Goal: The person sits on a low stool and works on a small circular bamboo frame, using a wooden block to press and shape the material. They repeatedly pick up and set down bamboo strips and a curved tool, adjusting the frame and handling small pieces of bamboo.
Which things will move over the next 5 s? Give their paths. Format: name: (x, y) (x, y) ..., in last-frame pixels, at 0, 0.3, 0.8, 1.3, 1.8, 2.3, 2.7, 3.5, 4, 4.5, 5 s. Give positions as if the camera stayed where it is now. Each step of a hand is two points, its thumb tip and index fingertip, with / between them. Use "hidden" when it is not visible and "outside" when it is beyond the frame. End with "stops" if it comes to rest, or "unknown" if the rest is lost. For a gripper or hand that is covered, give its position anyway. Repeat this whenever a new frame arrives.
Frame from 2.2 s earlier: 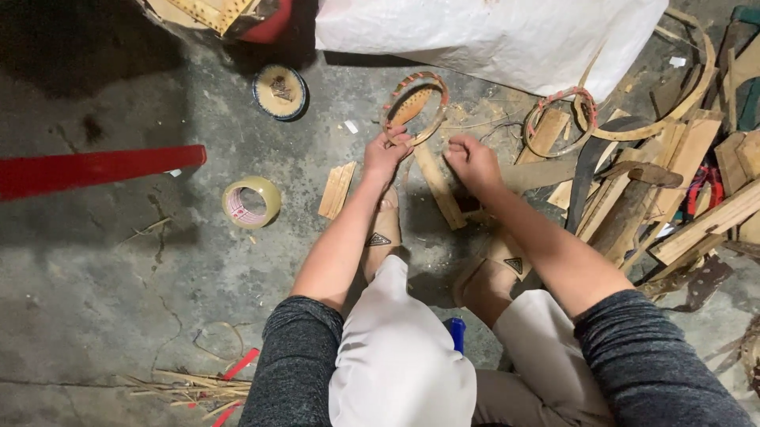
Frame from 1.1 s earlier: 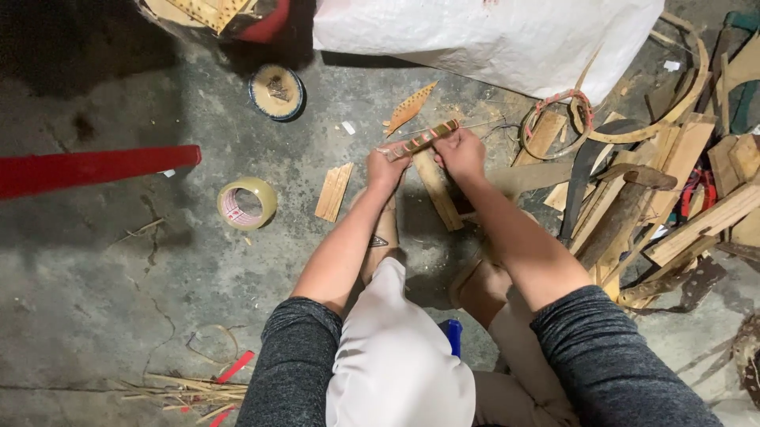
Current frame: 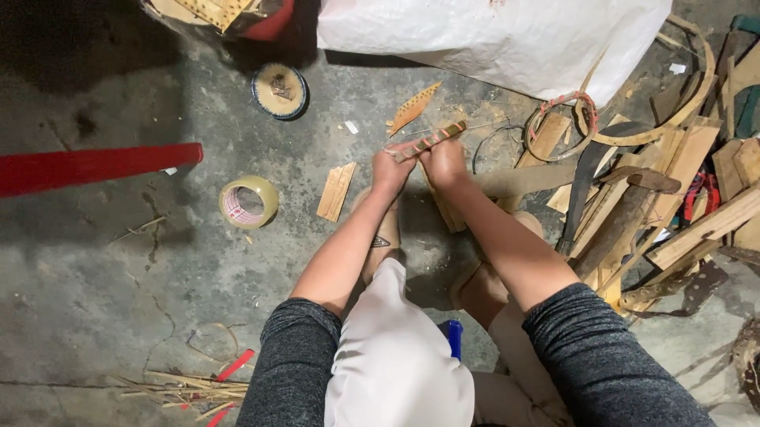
small bamboo ring frame with striped binding: (429, 141) (435, 146) (433, 141) (440, 146) (436, 141) (445, 152) (445, 150) (442, 144) (448, 144) (442, 139) (441, 142)
hammer with wooden handle: (623, 221) (623, 221) (623, 221) (623, 221) (623, 221) (623, 221) (623, 221) (620, 232) (645, 207) (481, 213) (449, 213)
right hand: (422, 151)/(426, 151) (420, 150)/(420, 148) (417, 149)/(423, 149) (427, 142)/(425, 146) (427, 146)/(423, 149) (424, 147)/(425, 146) (429, 145)/(434, 144) (592, 240)/(617, 249) (630, 214)/(629, 214) (472, 206)/(473, 227) (442, 207)/(455, 208)

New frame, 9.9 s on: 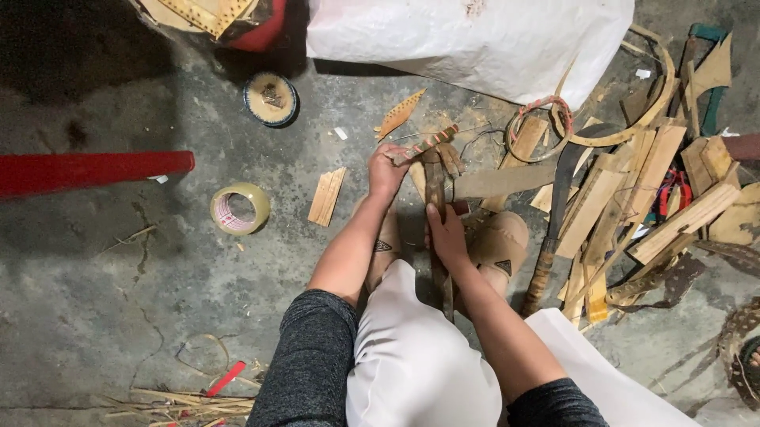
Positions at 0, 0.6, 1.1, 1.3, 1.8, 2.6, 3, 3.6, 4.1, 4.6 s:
small bamboo ring frame with striped binding: (425, 145) (423, 145) (422, 142) (420, 140) (412, 125) (416, 147) stops
hammer with wooden handle: (437, 208) (433, 208) (445, 210) (486, 208) (642, 173) (559, 239) stops
narrow flat bamboo slat: (418, 181) (418, 181) (418, 181) (418, 181) (418, 181) (418, 181) (418, 181) (408, 187) (403, 190) (405, 195)
left hand: (411, 161)/(410, 154) (410, 161)/(407, 158) (407, 157)/(404, 154) (407, 155)/(404, 153) (406, 152)/(405, 148) (392, 164)/(389, 157) (392, 164)/(390, 153) (393, 170)/(394, 163) stops
right hand: (434, 204)/(428, 217) (429, 202)/(427, 217) (443, 206)/(448, 210) (490, 200)/(460, 221) (629, 174)/(648, 180) (553, 235)/(568, 243) (532, 221)/(549, 218) (412, 210)/(424, 192) (410, 202)/(417, 194) (406, 206)/(416, 194)

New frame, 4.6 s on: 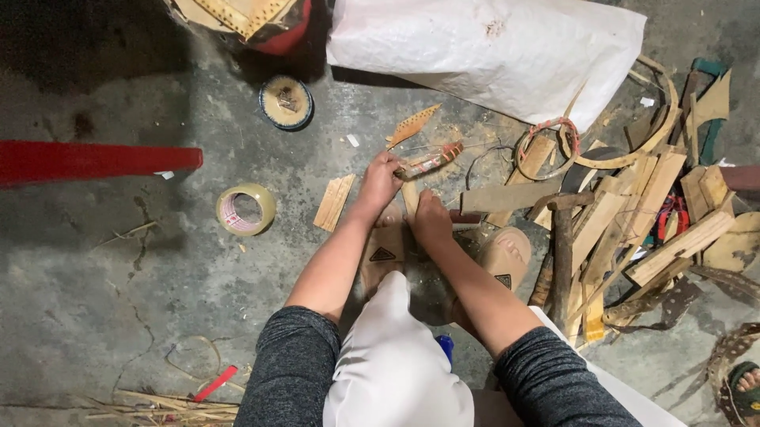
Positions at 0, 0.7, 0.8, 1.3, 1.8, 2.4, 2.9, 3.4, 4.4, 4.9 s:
wide pale wooden plank: (654, 196) (654, 196) (654, 196) (654, 196) (654, 196) (654, 196) (654, 196) (654, 196) (705, 206) (695, 215)
left hand: (401, 178)/(403, 167) (383, 183)/(379, 153) (360, 178)/(358, 156) (274, 109)/(275, 100) (323, 138)/(317, 125) (383, 221)/(388, 207) (375, 226)/(381, 210) (380, 230)/(388, 215) (384, 233)/(393, 218) (385, 235)/(394, 222)
right hand: (411, 214)/(422, 203) (488, 210)/(495, 191) (490, 225)/(495, 212) (483, 260)/(486, 243) (533, 213)/(533, 205) (672, 240)/(681, 236) unknown

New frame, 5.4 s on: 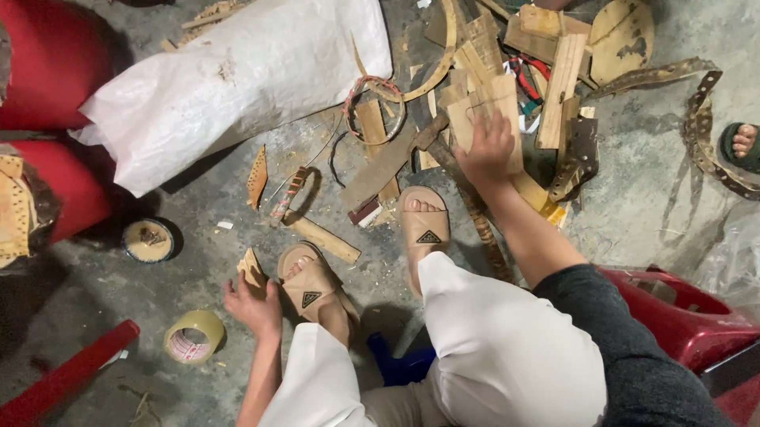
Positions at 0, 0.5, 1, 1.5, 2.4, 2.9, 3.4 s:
hammer with wooden handle: (457, 176) (457, 176) (457, 176) (471, 183) (467, 223) stops
bamboo ring with red wrapping: (374, 110) (374, 110) (374, 110) (374, 110) (374, 110) (374, 95) (290, 39)
wide pale wooden plank: (487, 119) (495, 115) (511, 126) (507, 135) stops
left hand: (273, 281)/(242, 270) (267, 282)/(237, 270) (265, 282)/(236, 278) (260, 283)/(229, 282) (261, 279)/(228, 277) (255, 279)/(223, 276) (256, 282)/(225, 272)
right hand: (454, 149)/(474, 115) (470, 133)/(486, 100) (505, 132)/(544, 91) (434, 155)/(451, 131) (405, 112)/(427, 125) (405, 105)/(407, 114) (338, 61)/(357, 71)

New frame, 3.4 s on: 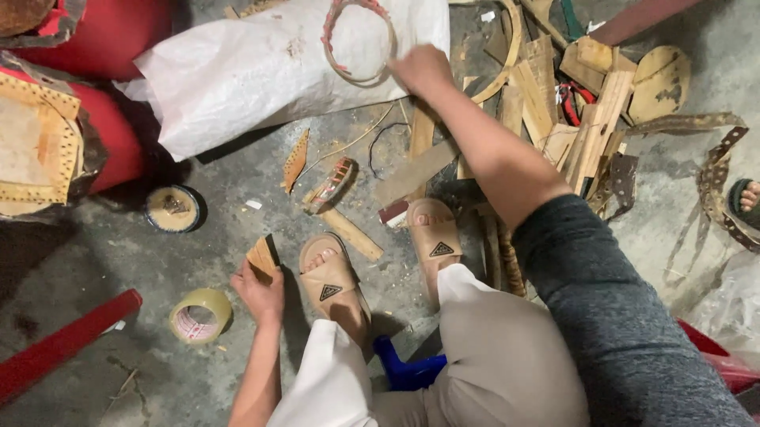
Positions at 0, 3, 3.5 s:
long grey-brown sandpaper strip: (417, 173) (417, 173) (398, 180)
left hand: (276, 271)/(249, 255) (269, 274)/(235, 265) (271, 277)/(238, 268)
right hand: (397, 67)/(413, 79) (638, 16)/outside (402, 141)/(428, 104)

